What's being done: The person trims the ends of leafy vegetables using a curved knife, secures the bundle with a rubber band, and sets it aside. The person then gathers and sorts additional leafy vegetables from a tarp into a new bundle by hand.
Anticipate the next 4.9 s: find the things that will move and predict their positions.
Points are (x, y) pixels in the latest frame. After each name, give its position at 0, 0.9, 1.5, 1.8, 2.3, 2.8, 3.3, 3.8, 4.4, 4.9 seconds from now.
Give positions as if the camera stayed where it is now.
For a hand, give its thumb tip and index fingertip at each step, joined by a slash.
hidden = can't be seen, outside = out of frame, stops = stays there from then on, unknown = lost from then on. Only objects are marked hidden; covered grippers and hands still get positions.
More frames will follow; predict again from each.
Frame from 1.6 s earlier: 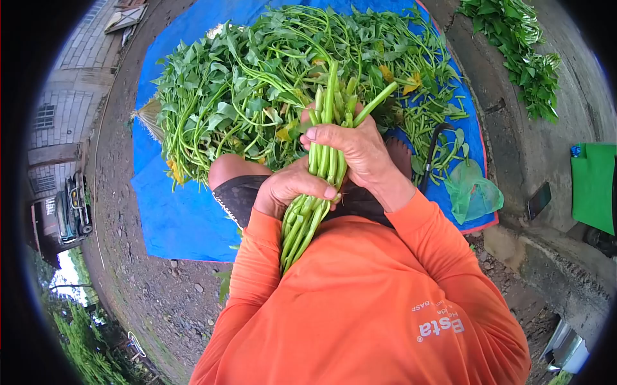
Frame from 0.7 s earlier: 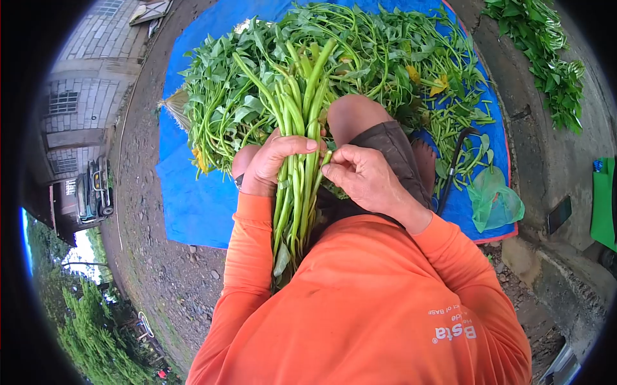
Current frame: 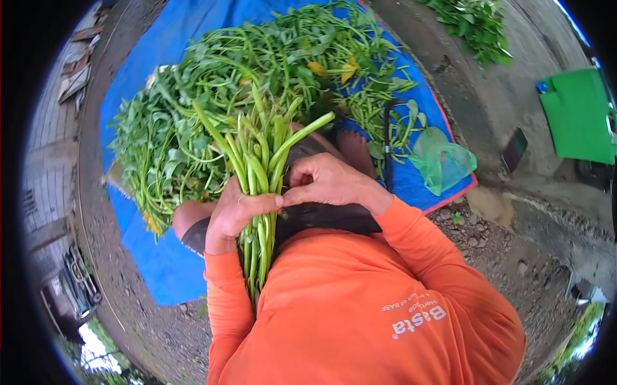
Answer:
bundle of leafy green stems: (258, 193) (288, 153) (297, 157) (276, 165) (249, 197) (133, 281) (96, 332) (276, 235) (282, 214) (284, 210)
curved knife: (388, 140) (421, 82) (369, 130) (374, 139) (378, 146) stops
left hand: (280, 202)/(278, 176) (311, 158)/(318, 135) (327, 161)/(327, 136) (306, 163)/(308, 111) (257, 166)/(248, 143) (60, 269)/(54, 245) (73, 318)/(58, 279) (304, 207)/(293, 159) (261, 178)/(281, 151) (267, 156)/(292, 152)
right hand: (288, 192)/(302, 190) (433, 130)/(425, 118) (407, 156)/(405, 136) (394, 145)/(394, 135) (432, 159)/(432, 158) (445, 156)/(444, 153) (465, 144)/(464, 138) (282, 204)/(281, 175) (274, 199)/(272, 176) (271, 205)/(272, 163)

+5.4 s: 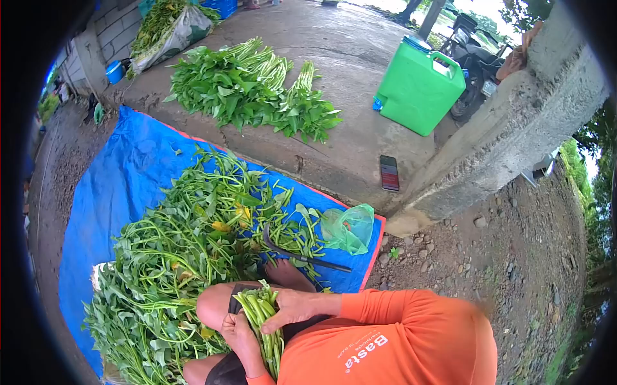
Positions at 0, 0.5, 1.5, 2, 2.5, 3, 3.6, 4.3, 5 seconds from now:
bundle of leafy green stems: (267, 329) (269, 329) (272, 322) (272, 331) (275, 331) (276, 329) (272, 339) (278, 342) (283, 329)
left hand: (238, 309)/(243, 324) (240, 307)/(249, 322) (242, 302)/(253, 316) (242, 306)/(249, 324) (246, 306)/(254, 326) (247, 304)/(258, 317) (237, 315)/(238, 312) (234, 310)/(245, 319) (256, 293)/(263, 314)
right hand: (267, 333)/(251, 308) (319, 267)/(318, 265) (344, 219)/(346, 220) (352, 226)/(353, 226) (353, 217)/(352, 213) (306, 300)/(293, 290) (257, 332)/(248, 311) (271, 331)/(263, 305) (305, 263)/(292, 263)

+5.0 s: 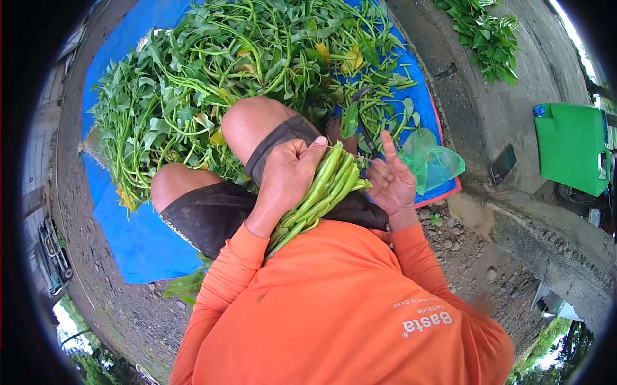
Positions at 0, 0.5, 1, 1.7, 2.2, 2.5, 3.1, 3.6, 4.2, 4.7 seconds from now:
bundle of leafy green stems: (313, 204) (310, 202) (267, 196) (267, 208) (273, 201) (257, 199) (231, 222) (261, 195) (263, 181) (248, 188)
red rubber band: hidden (334, 148) (286, 195) (271, 199) (286, 179) (270, 175) (236, 185) (275, 154) (263, 156) (252, 180)
left hand: (321, 140)/(306, 169) (283, 131)/(282, 172) (239, 176)/(246, 165) (284, 236)/(255, 170) (288, 213)/(288, 191) (277, 212)/(280, 189) (217, 215)/(269, 201) (278, 196)/(259, 167) (277, 196)/(246, 173) (258, 203)/(238, 167)
right hand: (395, 158)/(383, 144) (411, 207)/(353, 182) (327, 203)/(325, 188) (295, 146)/(278, 158) (314, 150)/(310, 131) (306, 143)/(306, 130) (219, 167)/(208, 133) (287, 125)/(310, 83) (274, 160)/(277, 153) (275, 186)/(274, 181)

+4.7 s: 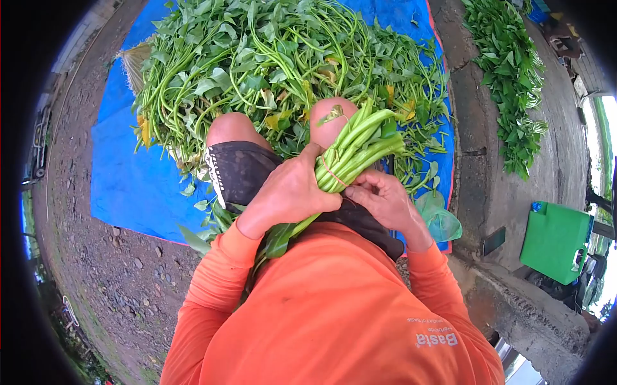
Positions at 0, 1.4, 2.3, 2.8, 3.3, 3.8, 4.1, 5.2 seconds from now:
bundle of leafy green stems: (326, 181) (299, 187) outside outside outside hidden hidden outside
red rubber band: (334, 175) (311, 171) (296, 40) hidden outside hidden hidden hidden
right hand: (348, 190)/(344, 185) (339, 102)/(346, 96) unknown

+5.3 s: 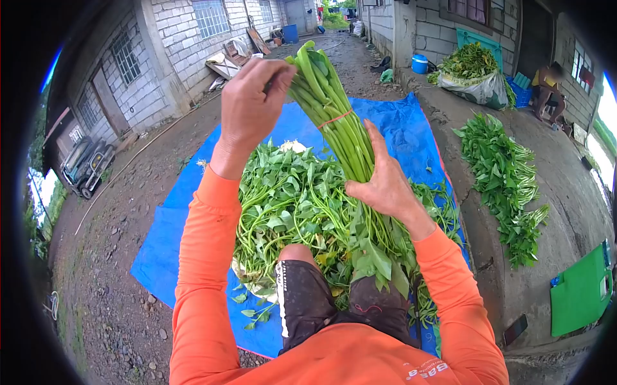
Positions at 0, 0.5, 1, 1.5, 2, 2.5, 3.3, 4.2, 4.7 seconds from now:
bundle of leafy green stems: (359, 164) (378, 168) (418, 189) (452, 192) (471, 209) (504, 250) (543, 210) (500, 198) (500, 198)
red rubber band: (335, 119) (357, 122) (414, 133) (466, 146) (506, 160) hidden hidden hidden hidden
left hand: (291, 71)/(282, 64) (309, 129)/(303, 120) (440, 153)/(422, 117) (496, 171)/(470, 132) (509, 171)/(490, 144) (354, 210)/(349, 203) (323, 217)/(321, 210) (299, 213)/(293, 209) (308, 214)/(303, 208)
right hand: (354, 183)/(375, 121) (372, 186)/(401, 132) (388, 222)/(422, 146) (427, 221)/(434, 173) (472, 222)/(477, 190) (537, 221)/(525, 210) (572, 181)/(568, 183) (428, 223)/(444, 220) (407, 225)/(430, 221)

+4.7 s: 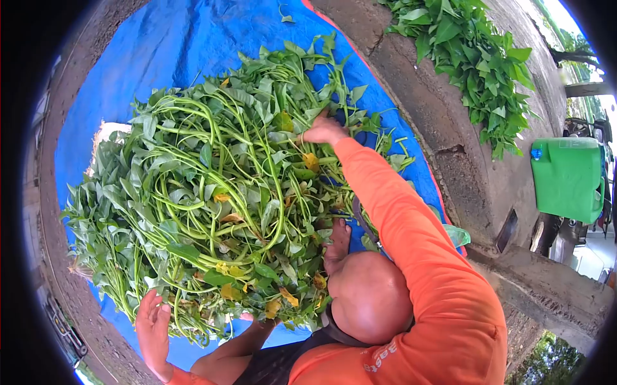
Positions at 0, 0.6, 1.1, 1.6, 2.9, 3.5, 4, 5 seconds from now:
handful of loose leafy greens: (323, 111) (303, 110) (237, 55) (97, 192) (175, 377) stops
single long curved green stem: hidden hidden hidden hidden (72, 298) outside (145, 362) (139, 365)
left hand: (164, 308)/(152, 290) (172, 313)/(157, 294) (179, 345)/(160, 324) (179, 367)/(160, 349) (168, 363)/(152, 347) outside/(141, 379) (135, 370)/(139, 357) (138, 372)/(145, 362)
right hand: (296, 140)/(330, 106) (295, 138)/(324, 112) (283, 60)/(292, 13) (125, 168)/(86, 132) unknown

